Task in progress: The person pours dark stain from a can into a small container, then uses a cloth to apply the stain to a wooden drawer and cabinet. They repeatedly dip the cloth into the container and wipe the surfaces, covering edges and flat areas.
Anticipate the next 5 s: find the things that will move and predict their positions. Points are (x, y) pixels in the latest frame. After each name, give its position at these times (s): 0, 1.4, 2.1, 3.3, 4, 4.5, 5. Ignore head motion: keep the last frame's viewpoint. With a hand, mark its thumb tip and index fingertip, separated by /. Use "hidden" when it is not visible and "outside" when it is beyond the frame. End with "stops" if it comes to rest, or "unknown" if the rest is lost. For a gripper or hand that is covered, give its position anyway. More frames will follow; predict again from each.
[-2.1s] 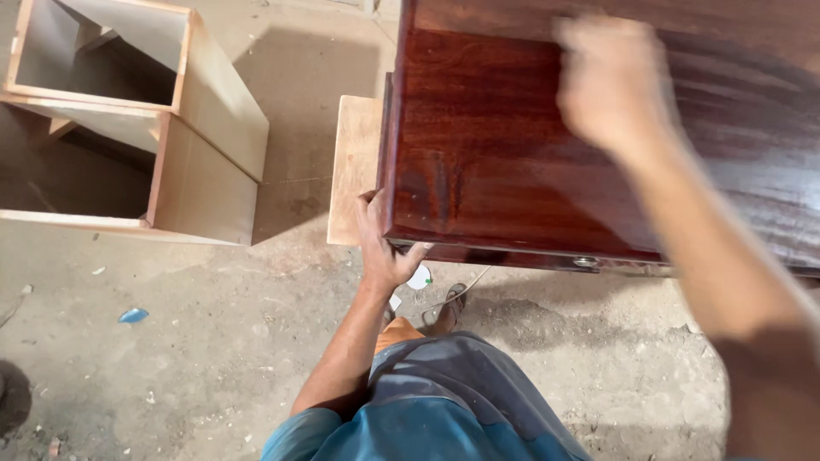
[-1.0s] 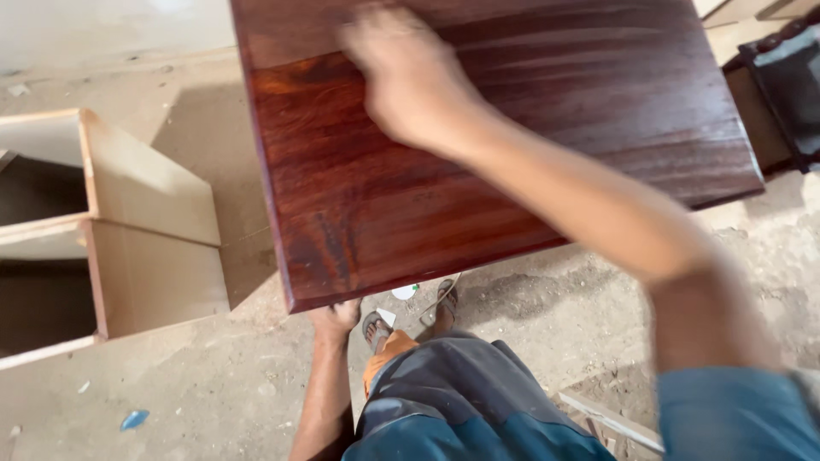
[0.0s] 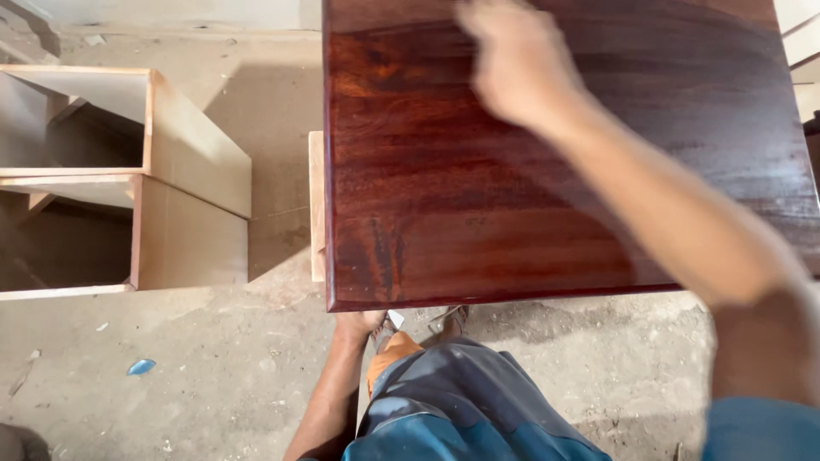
dark stain-soaked cloth: hidden outside hidden hidden hidden hidden (751, 256)
left hand: (389, 287)/(376, 266) (378, 299)/(353, 255) (388, 295)/(360, 267) (338, 296)/(321, 270) (329, 284)/(308, 261) (341, 278)/(325, 260) (388, 277)/(324, 237)
right hand: (507, 46)/(474, 17) (508, 5)/outside outside (791, 18)/(792, 24) (812, 118)/(803, 105) unknown

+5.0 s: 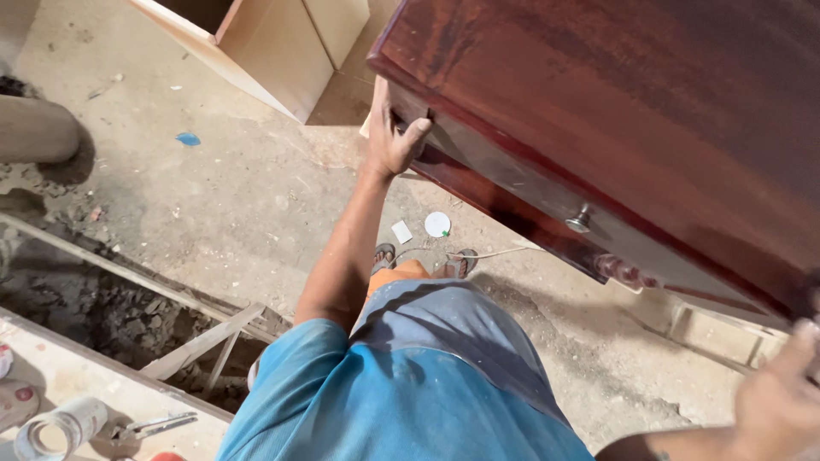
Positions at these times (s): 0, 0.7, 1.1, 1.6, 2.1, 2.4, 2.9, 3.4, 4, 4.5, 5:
dark stain-soaked cloth: (810, 307) (423, 57) outside (524, 80) (771, 228) outside (650, 188) (676, 231) (494, 336) (564, 408) (566, 412)
left hand: (432, 124)/(397, 58) (421, 126)/(392, 83) (403, 131)/(372, 82) (416, 130)/(385, 76) (400, 123)/(379, 77) (400, 121)/(375, 78) (401, 107)/(386, 65) (407, 104)/(382, 57) (394, 232)/(384, 203) (442, 277)/(431, 276) (491, 215)/(478, 178)
right hand: (803, 337)/(801, 306) (449, 133)/(435, 83) outside (505, 125)/(503, 62) (737, 285)/(749, 212) (819, 321)/outside (616, 227)/(638, 179) (645, 231)/(668, 211) (500, 350)/(503, 330) (557, 422)/(578, 408) (562, 426)/(576, 405)

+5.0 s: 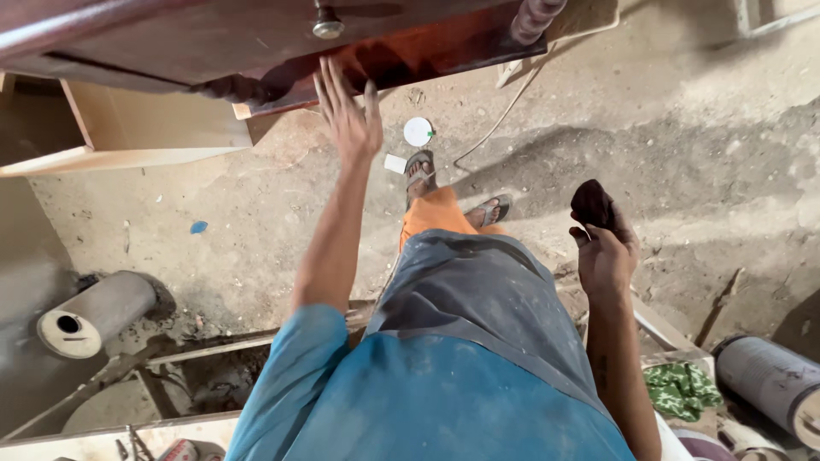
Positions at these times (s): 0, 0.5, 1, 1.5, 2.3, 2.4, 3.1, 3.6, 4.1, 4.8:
dark stain-soaked cloth: (592, 207) (531, 218) (542, 220) (562, 69) (450, 66) (498, 65) (430, 78) (563, 50) (530, 78) (442, 46)
left hand: (370, 81)/(328, 57) (466, 58)/(454, 50) (365, 141)/(342, 96) (378, 227)/(370, 214) (390, 232)/(386, 222) (385, 223)/(379, 214) (371, 231)/(367, 222) (370, 228)/(367, 220) (379, 214)/(376, 206) (375, 217)/(372, 209)
right hand: (594, 224)/(599, 193) (538, 228)/(541, 210) (553, 216)/(557, 213) (578, 77)/(579, 58) (444, 76)/(454, 59) (487, 68)/(502, 51) (432, 77)/(443, 60) (549, 54)/(578, 42) (516, 87)/(545, 61) (448, 72)/(446, 42)

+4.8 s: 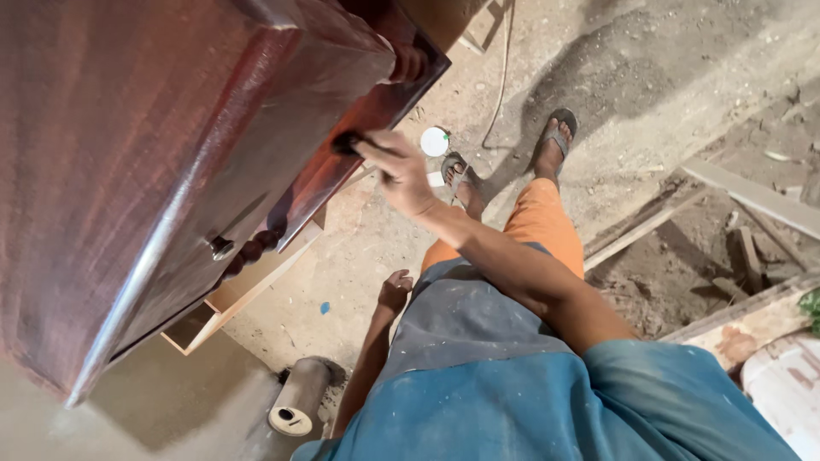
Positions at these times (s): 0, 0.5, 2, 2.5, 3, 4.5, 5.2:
dark stain-soaked cloth: (350, 143) (456, 15) (393, 164) (423, 106) (453, 47) (393, 68) (424, 73)
left hand: (414, 272)/(411, 262) (403, 265)/(403, 254) (382, 265)/(387, 256) (403, 279)/(406, 271) (440, 277)/(449, 271) (453, 252)/(457, 245) (481, 245)/(479, 239)
right hand: (373, 154)/(348, 143) (441, 12)/outside (407, 177)/(392, 178) (385, 79)/(400, 73) (469, 46)/(439, 61) (423, 91)/(403, 76) (407, 82)/(399, 50)

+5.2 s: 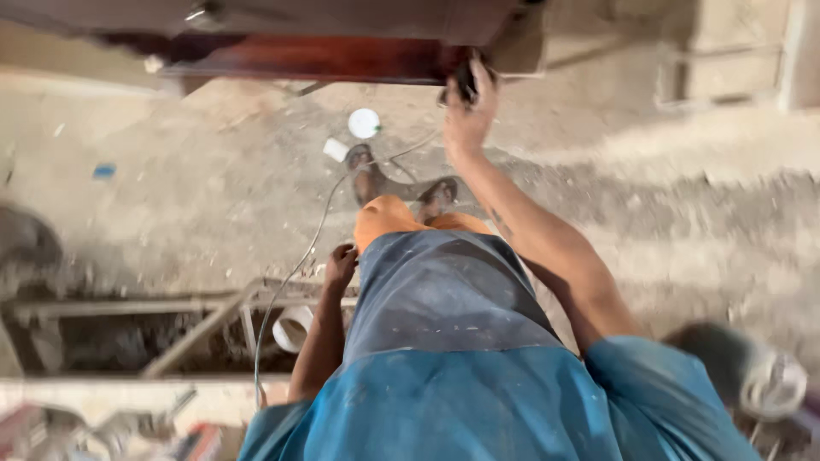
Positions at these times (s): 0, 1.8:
dark stain-soaked cloth: (464, 82) (637, 190)
left hand: (362, 238)/(361, 232) outside
right hand: (447, 74)/(465, 47) (648, 172)/(643, 167)

